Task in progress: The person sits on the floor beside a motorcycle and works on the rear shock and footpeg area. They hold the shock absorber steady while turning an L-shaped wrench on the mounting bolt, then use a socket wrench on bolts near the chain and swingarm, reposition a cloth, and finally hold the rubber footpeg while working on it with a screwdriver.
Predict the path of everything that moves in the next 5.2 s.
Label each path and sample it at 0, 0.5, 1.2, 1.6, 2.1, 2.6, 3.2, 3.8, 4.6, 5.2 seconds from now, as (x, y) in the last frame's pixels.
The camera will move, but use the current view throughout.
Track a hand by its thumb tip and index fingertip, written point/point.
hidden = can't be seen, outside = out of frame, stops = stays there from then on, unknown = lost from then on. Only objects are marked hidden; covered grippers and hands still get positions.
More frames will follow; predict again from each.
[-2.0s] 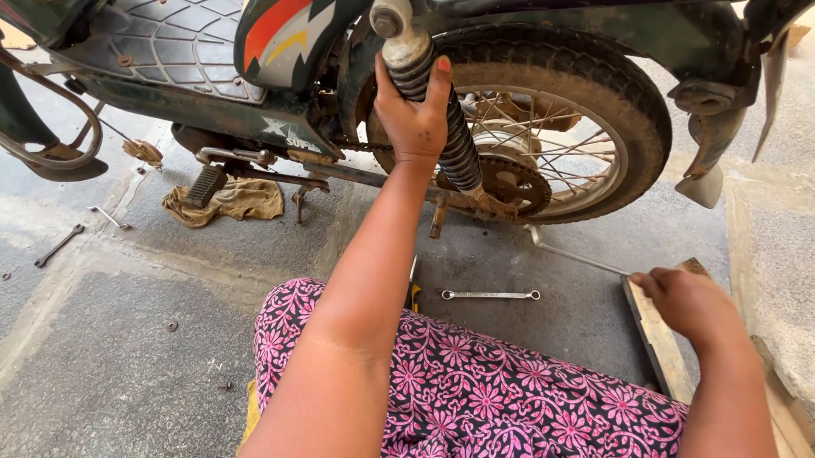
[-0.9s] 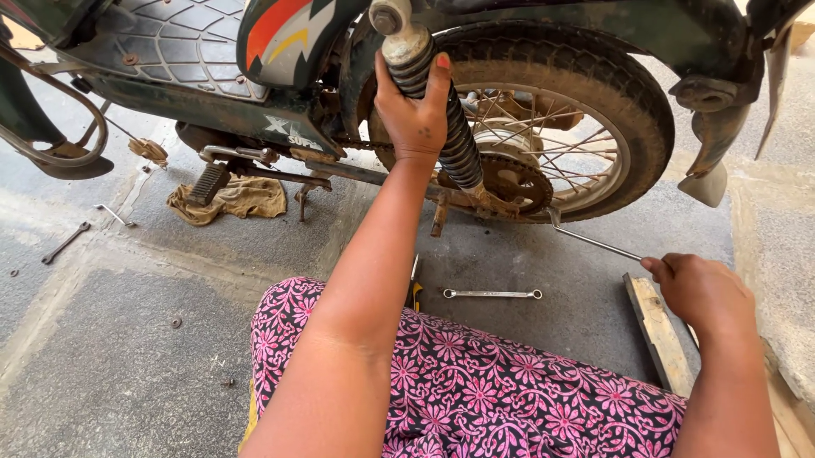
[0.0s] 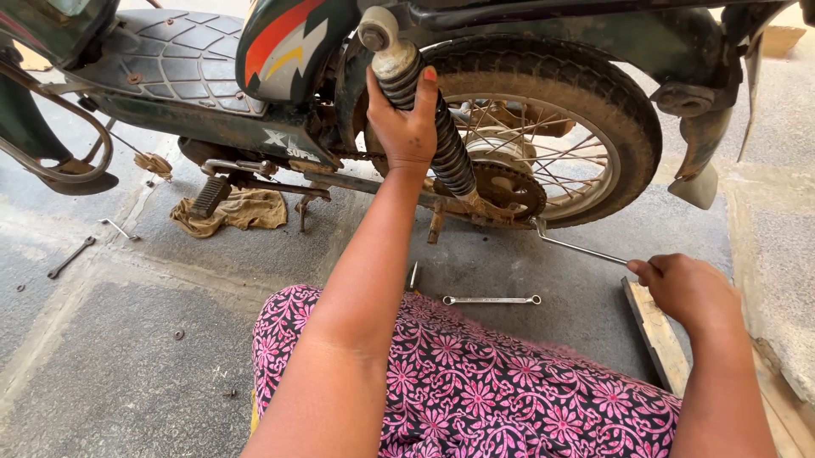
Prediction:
long offset ring wrench: (606, 257) (594, 262) (602, 274) (576, 278) (560, 270) (564, 259) (578, 259) (577, 268) (571, 268) (564, 264)
left hand: (429, 71)/(396, 51) (430, 70)/(399, 47) (432, 72)/(406, 58) (434, 93)/(399, 70) (400, 222)/(386, 205) (427, 237)/(412, 212) (442, 264)/(437, 245) (439, 263)/(435, 244) (439, 262)/(437, 246) (447, 268)/(447, 246)
right hand: (629, 264)/(647, 273) (620, 270)/(639, 283) (620, 272)/(639, 287) (593, 281)/(609, 284) (588, 279)/(600, 279) (603, 272)/(610, 291) (620, 276)/(618, 298) (614, 281)/(614, 306) (606, 277)/(607, 303) (600, 275)/(606, 298)

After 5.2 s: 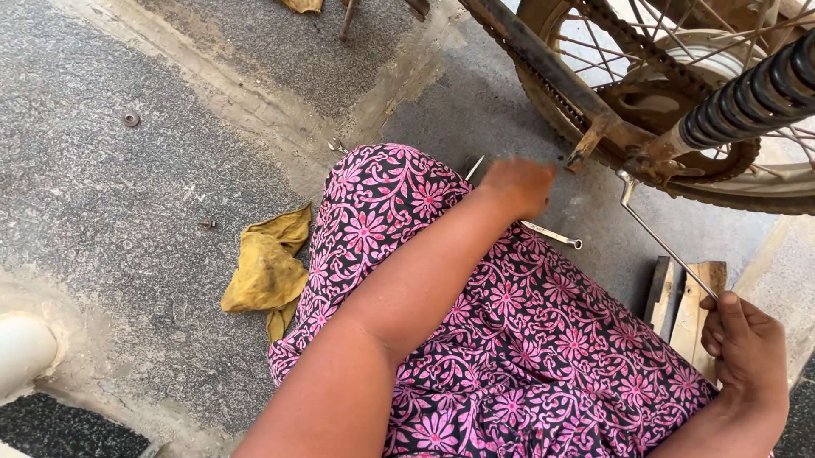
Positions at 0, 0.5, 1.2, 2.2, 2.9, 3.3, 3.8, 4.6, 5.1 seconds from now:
long offset ring wrench: (672, 254) (669, 251) (667, 247) (670, 248) (712, 247) (668, 238) (674, 244) (708, 246) (709, 243)
left hand: (542, 205)/(547, 175) (637, 198)/(624, 219) (636, 195)/(627, 214) (633, 196)/(627, 209) (640, 187)/(637, 208) (629, 187)/(629, 198) (630, 193)/(635, 204) (629, 184)/(640, 198) (636, 182)/(641, 199)
right hand: (724, 290)/(703, 307) (723, 288)/(698, 305) (719, 279)/(702, 290) (714, 284)/(702, 289) outside/(791, 285) (729, 269)/(705, 286) (742, 251)/(708, 291) (810, 260)/(793, 289) (813, 258)/(795, 288)

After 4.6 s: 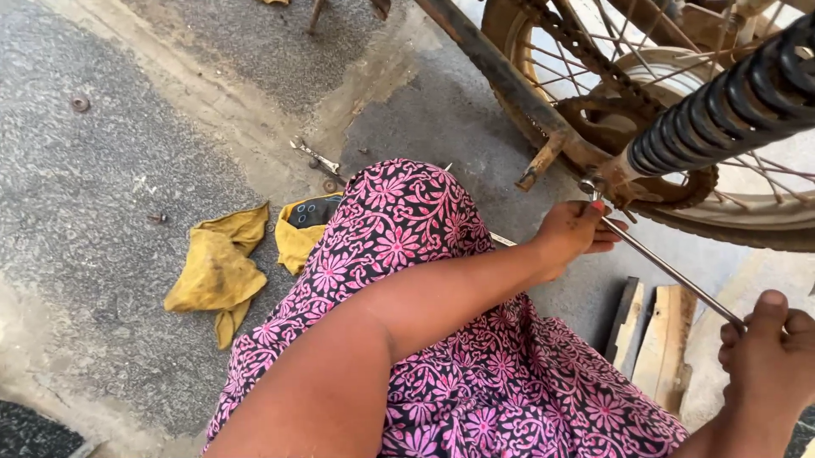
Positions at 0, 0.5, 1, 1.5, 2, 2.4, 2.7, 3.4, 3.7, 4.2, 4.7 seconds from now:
long offset ring wrench: (674, 272) (675, 269) (668, 271) (656, 276) (672, 282) (669, 286) (660, 277) (663, 281) (659, 284) (663, 293) (657, 277)
left hand: (600, 202)/(611, 217) (608, 201)/(613, 219) (602, 203)/(609, 222) (592, 212)/(602, 230) (600, 215)/(607, 234) (605, 220)/(594, 241) (590, 201)/(601, 218) (603, 212)/(610, 232) (613, 217)/(612, 241) (619, 222)/(617, 251) (608, 207)/(612, 227)
right hand: (773, 294)/(755, 322) (775, 293)/(756, 322) (752, 295)/(748, 316) (783, 307)/(719, 304) (806, 348)/(792, 342) outside/(800, 343) (800, 301)/(746, 265) outside/(786, 359) (790, 369)/(777, 380) (799, 378)/(777, 400) (812, 321)/(769, 315)

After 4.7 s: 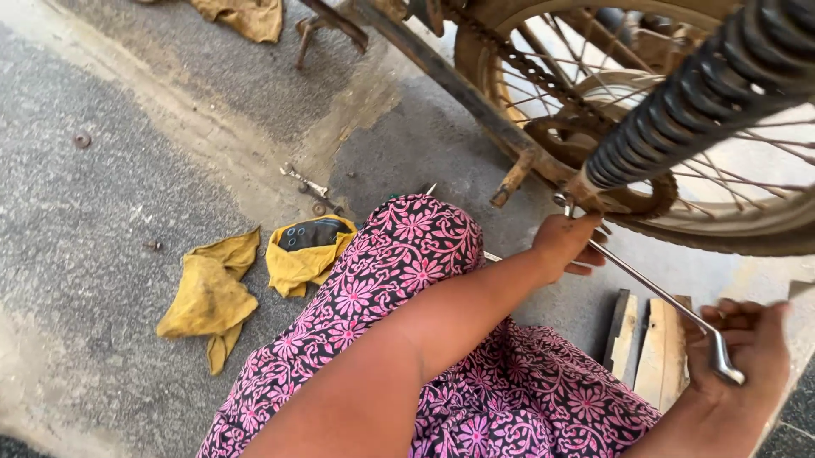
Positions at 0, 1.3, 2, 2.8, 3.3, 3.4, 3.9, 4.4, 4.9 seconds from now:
long offset ring wrench: (649, 284) (631, 278) (636, 277) (632, 281) (621, 282) (619, 282) (597, 273) (623, 295) (604, 308)
left hand: (599, 217)/(605, 236) (595, 231)/(598, 236) (601, 234)/(601, 242) (596, 236)/(595, 243) (583, 238)/(584, 247) (581, 236)/(581, 245) (587, 231)/(585, 236) (599, 249)/(594, 252) (555, 249)/(552, 245)
right hand: (803, 322)/(760, 318) (685, 306)/(672, 330) (700, 301)/(684, 320) (699, 302)/(675, 321) (687, 310)/(668, 327) (678, 312)/(662, 328) (609, 341)/(620, 331) (646, 355)/(647, 348) (653, 362)/(649, 353)

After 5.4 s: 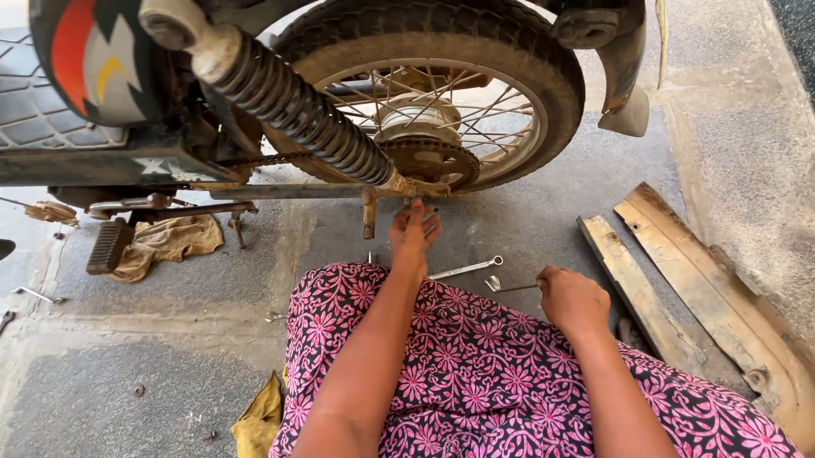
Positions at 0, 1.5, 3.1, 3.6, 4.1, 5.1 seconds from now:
long offset ring wrench: (528, 286) (532, 283) (517, 293) hidden hidden (476, 296)
left hand: (419, 202)/(420, 206) (468, 209)/(472, 219) (415, 258)/(408, 232) (304, 366)/(284, 342) (307, 382)/(286, 365) (306, 411)/(264, 411)
right hand: (542, 282)/(543, 280) (541, 281)/(544, 280) (559, 301)/(550, 286) unknown

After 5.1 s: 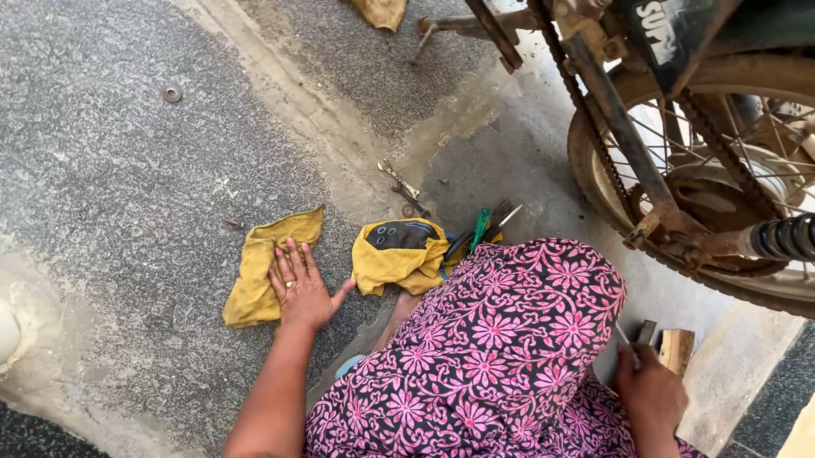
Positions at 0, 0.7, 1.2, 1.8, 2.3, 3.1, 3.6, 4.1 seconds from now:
long offset ring wrench: (625, 341) (533, 235) (525, 235) (516, 222) (497, 199) stops
green-handled screwdriver: (479, 233) (479, 233) (479, 233) (479, 233) (479, 233) (528, 233) (527, 268) (532, 304)
left hand: (352, 279)/(301, 241) (364, 281)/(319, 244) (366, 287)/(322, 252) (365, 285)/(321, 250) (361, 283)/(313, 251) (358, 282)/(309, 244) (357, 276)/(307, 240) (360, 283)/(312, 246)
right hand: (621, 350)/(634, 353) (606, 288)/(608, 285) (593, 250)/(582, 254) (566, 258)/(556, 256) (504, 247)/(500, 233) (547, 243)/(550, 233) (548, 281)/(538, 263) (488, 231)/(503, 249)

